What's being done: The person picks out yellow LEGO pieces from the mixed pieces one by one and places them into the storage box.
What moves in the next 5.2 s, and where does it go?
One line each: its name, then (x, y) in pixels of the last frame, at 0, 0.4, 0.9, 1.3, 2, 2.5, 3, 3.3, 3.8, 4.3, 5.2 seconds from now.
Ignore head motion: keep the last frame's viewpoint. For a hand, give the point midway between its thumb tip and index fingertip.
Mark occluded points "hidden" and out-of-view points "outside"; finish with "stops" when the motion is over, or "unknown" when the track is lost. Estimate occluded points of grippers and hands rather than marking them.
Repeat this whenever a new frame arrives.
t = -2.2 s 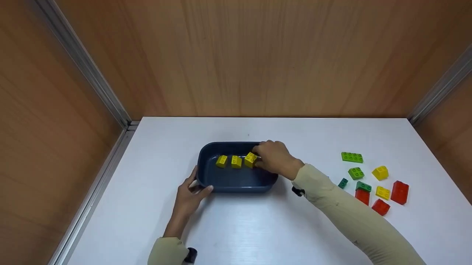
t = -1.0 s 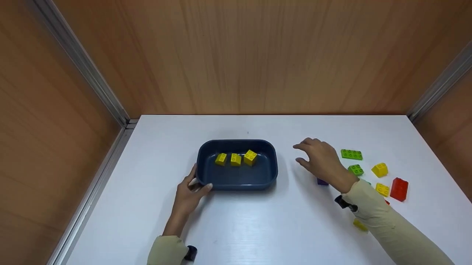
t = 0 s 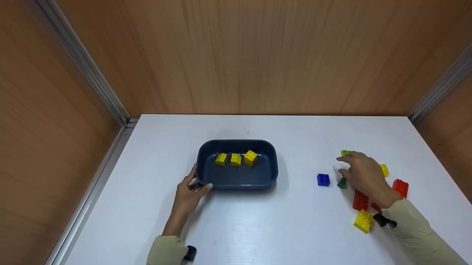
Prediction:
yellow LEGO brick: (383, 170) (383, 170) (383, 170) (380, 171) (380, 171) (379, 171) (375, 165) (368, 160) (351, 155) (335, 152) (314, 151)
right hand: (336, 166) (348, 168) (365, 169) (372, 170) (375, 171) (375, 171) (369, 164) (362, 160) (344, 156) (328, 153) (306, 151)

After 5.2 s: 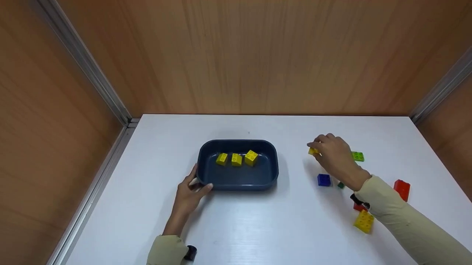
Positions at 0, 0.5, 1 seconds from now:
yellow LEGO brick: (314, 151) (300, 150) (287, 148)
right hand: (307, 151) (293, 149) (281, 147)

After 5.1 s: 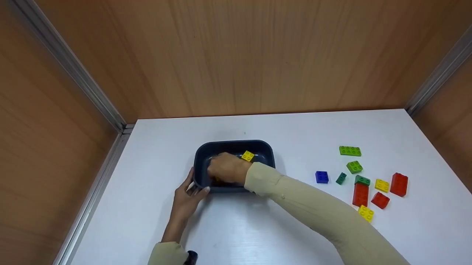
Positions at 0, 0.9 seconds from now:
right hand: (209, 177) (223, 169)

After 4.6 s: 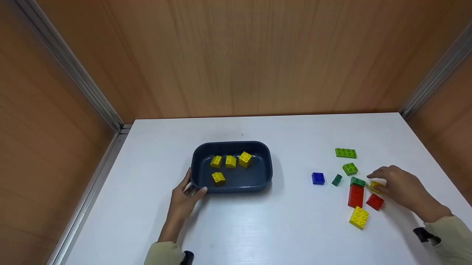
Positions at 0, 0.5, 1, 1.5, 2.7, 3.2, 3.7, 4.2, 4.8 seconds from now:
yellow LEGO brick: (376, 186) (377, 187) (377, 186) (374, 178) (329, 165) (309, 160) (288, 158) (269, 160) (255, 163)
right hand: (368, 185) (373, 189) (373, 189) (370, 181) (325, 167) (305, 162) (284, 160) (264, 162) (250, 165)

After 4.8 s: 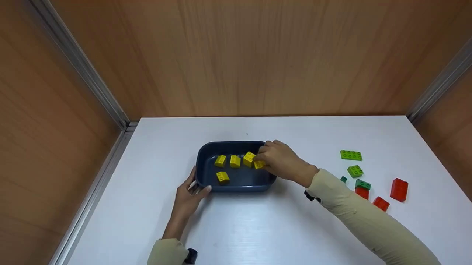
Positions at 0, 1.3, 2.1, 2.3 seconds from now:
yellow LEGO brick: (260, 163) (240, 172) (237, 176) (237, 177)
right hand: (255, 165) (234, 172) (231, 175) (230, 176)

